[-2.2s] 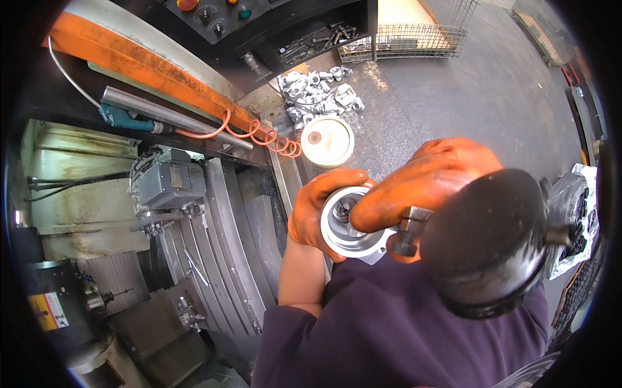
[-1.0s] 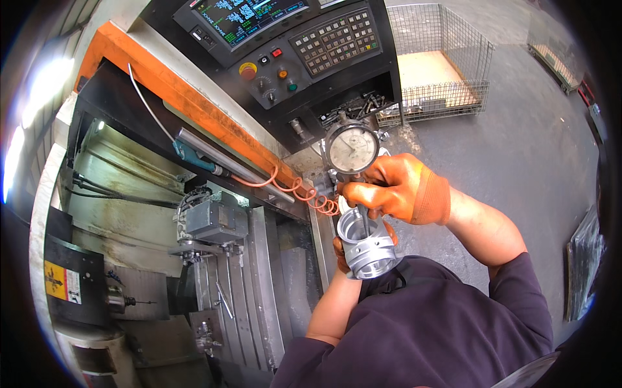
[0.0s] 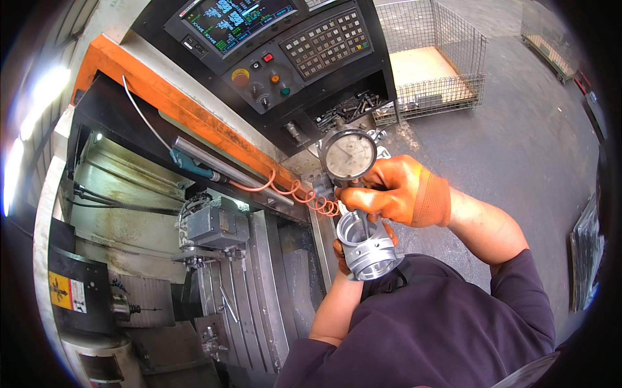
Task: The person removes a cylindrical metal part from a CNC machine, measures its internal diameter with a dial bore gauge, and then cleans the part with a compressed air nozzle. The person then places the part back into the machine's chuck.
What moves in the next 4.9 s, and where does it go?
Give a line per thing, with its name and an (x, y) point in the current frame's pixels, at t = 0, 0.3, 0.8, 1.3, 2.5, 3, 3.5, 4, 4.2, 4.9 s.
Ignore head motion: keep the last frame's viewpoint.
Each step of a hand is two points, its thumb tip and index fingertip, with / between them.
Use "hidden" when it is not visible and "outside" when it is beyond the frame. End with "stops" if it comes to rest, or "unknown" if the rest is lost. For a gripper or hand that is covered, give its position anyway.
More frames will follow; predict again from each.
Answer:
machined aluminium housing: (367, 247) (366, 246) (366, 244) (366, 244) (364, 245) (365, 245) (358, 243) (355, 247) (364, 237) (369, 212)
dial bore gauge: (352, 178) (351, 177) (351, 175) (350, 173) (349, 175) (350, 175) (358, 172) (378, 191) (393, 164) (426, 156)
left hand: (330, 248)/(370, 214) (330, 248)/(370, 213) (330, 246)/(366, 208) (329, 245)/(370, 214) (326, 245)/(367, 212) (323, 241)/(360, 215) (322, 242)/(368, 207) (322, 249)/(372, 215) (337, 212)/(373, 208) (353, 233)/(344, 199)
right hand: (350, 198)/(356, 204) (356, 199)/(350, 202) (359, 198)/(349, 201) (359, 194)/(350, 199) (357, 198)/(347, 200) (358, 201)/(348, 197) (354, 197)/(346, 194) (370, 210)/(352, 204) (386, 176)/(376, 178) (416, 161)/(402, 158)

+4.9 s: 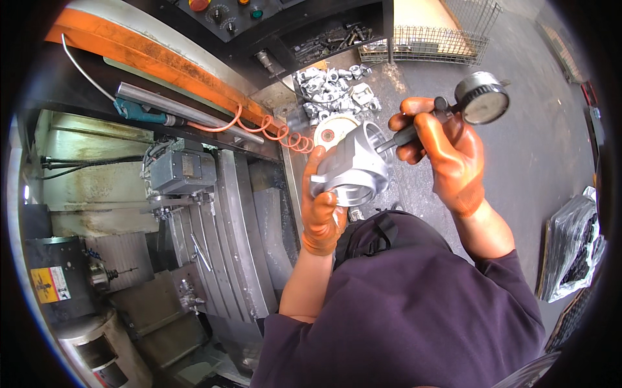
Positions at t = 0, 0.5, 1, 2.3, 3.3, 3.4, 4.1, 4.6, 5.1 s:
machined aluminium housing: (354, 168) (333, 190) (320, 186) (336, 164) stops
dial bore gauge: (439, 114) (460, 236) (412, 265) (361, 95) (361, 95) (362, 95) (363, 102) (366, 93) (367, 102)
left hand: (332, 195)/(323, 147) (273, 188)/(316, 143) (267, 192)/(302, 146) (303, 176)/(336, 149) (301, 178)/(335, 150) (301, 176)/(336, 149) (298, 178)/(333, 153) (289, 184)/(331, 152) (292, 178)/(332, 151)
right hand: (426, 117)/(406, 109) (428, 261)/(403, 210) (376, 255)/(368, 240) (349, 118)/(343, 109) (348, 118)/(342, 106) (348, 122)/(343, 109) (349, 136)/(341, 115) (350, 116)/(344, 109) (349, 124)/(343, 108)

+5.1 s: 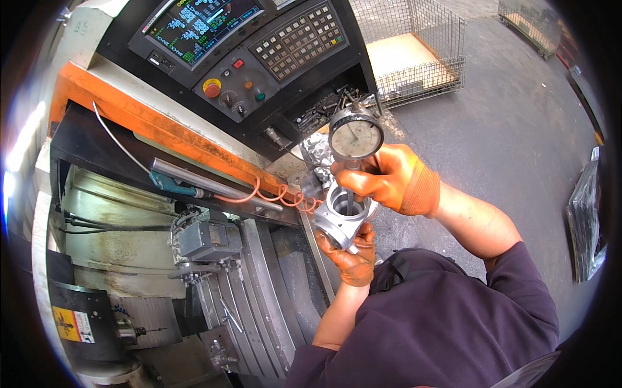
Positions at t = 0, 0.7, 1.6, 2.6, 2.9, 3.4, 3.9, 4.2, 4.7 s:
machined aluminium housing: (342, 218) (342, 219) (340, 220) (339, 222) (340, 222) (336, 221) (293, 231) (267, 244) (269, 247)
dial bore gauge: (355, 161) (354, 162) (357, 159) (358, 156) (359, 157) (353, 158) (301, 137) (237, 2) outside
left hand: (310, 234)/(340, 207) (311, 237)/(339, 207) (307, 241)/(334, 210) (308, 245)/(330, 215) (309, 244)/(328, 213) (309, 244)/(322, 214) (276, 250)/(286, 224) (264, 259)/(261, 243) (289, 246)/(266, 261)
right hand: (344, 181)/(339, 170) (344, 184)/(339, 173) (342, 178)/(339, 172) (341, 176)/(338, 171) (342, 178)/(338, 172) (339, 183)/(335, 174) (285, 161)/(280, 154) (227, 22)/(227, 12) outside

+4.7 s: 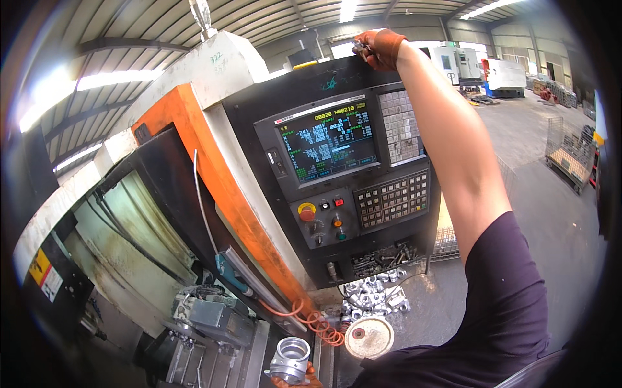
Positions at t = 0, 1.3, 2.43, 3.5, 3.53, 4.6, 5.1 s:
machined aluminium housing: (290, 361) (347, 353) (389, 324) (378, 326) stops
left hand: (306, 366)/(278, 369) (326, 360)/(341, 352) (382, 350)/(371, 351) unknown
right hand: (357, 36)/(353, 44) (375, 329)/(369, 344) (397, 327)/(396, 325) (382, 339)/(382, 339) (381, 342)/(381, 341) (348, 378)/(348, 370) (259, 272)/(272, 256)

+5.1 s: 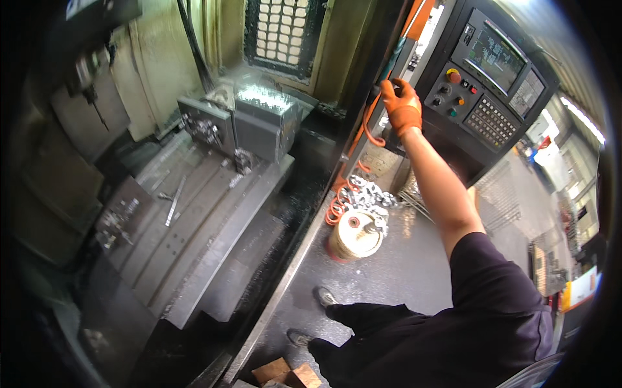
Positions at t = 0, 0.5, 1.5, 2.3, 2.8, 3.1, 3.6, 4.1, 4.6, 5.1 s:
aluminium housing: hidden (238, 302) (134, 314) (136, 313) (140, 326) (144, 330) (143, 335) (149, 339) (155, 344) (181, 305)
teal air blow gun with long nozzle: (397, 53) (413, 57) (272, 264) (272, 266) (278, 260) (265, 265) (279, 249) (283, 267) (286, 244) (275, 133)
left hand: (279, 340)/(279, 341) (260, 316)/(250, 303) (127, 324)/(130, 302) (133, 326)/(133, 307) (142, 344)/(137, 327) (146, 350)/(142, 329) (149, 357)/(141, 336) (152, 362)/(143, 339) (157, 363)/(150, 340) (174, 328)/(173, 309)
right hand: (388, 85)/(397, 85) (420, 68)/(415, 58) (303, 273)/(282, 274) (302, 273)/(286, 275) (303, 264)/(295, 264) (288, 273)/(283, 270) (299, 258)/(298, 254) (302, 270)/(296, 265) (315, 248)/(292, 239) (288, 151)/(283, 148)

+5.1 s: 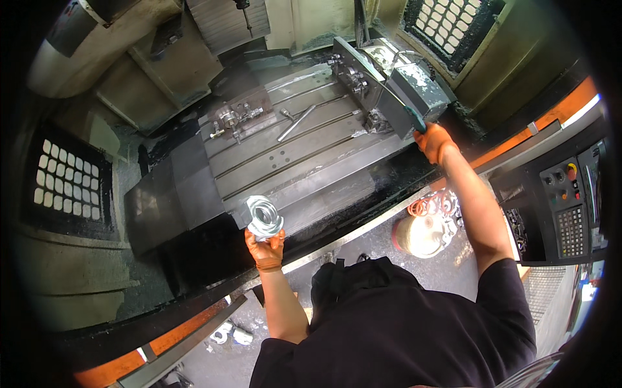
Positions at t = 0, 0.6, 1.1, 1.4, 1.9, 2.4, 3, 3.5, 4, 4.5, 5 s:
aluminium housing: (263, 217) (251, 225) (209, 223) (207, 235) (221, 261) (237, 286) (234, 276) (253, 193) (284, 171) (340, 144) (321, 88)
teal air blow gun with long nozzle: (415, 118) (387, 95) (350, 226) (358, 233) (408, 262) (425, 242) (424, 259) (556, 180) (541, 122) (522, 126) hidden
left hand: (247, 234)/(254, 218) (235, 236)/(246, 220) (203, 238)/(209, 223) (200, 253)/(206, 232) (220, 281)/(220, 256) (235, 305)/(235, 283) (232, 304)/(234, 275) (242, 210)/(249, 189) (273, 184)/(284, 169) (344, 158)/(345, 143) (332, 93)/(321, 84)
right hand: (418, 140)/(415, 134) (397, 119)/(399, 123) (369, 234)/(365, 228) (373, 242)/(370, 233) (416, 261)/(411, 252) (418, 245)/(419, 240) (421, 264)/(412, 259) (521, 174)/(525, 160) (530, 128)/(542, 130) (361, 150)/(352, 136) (368, 66)/(369, 57)

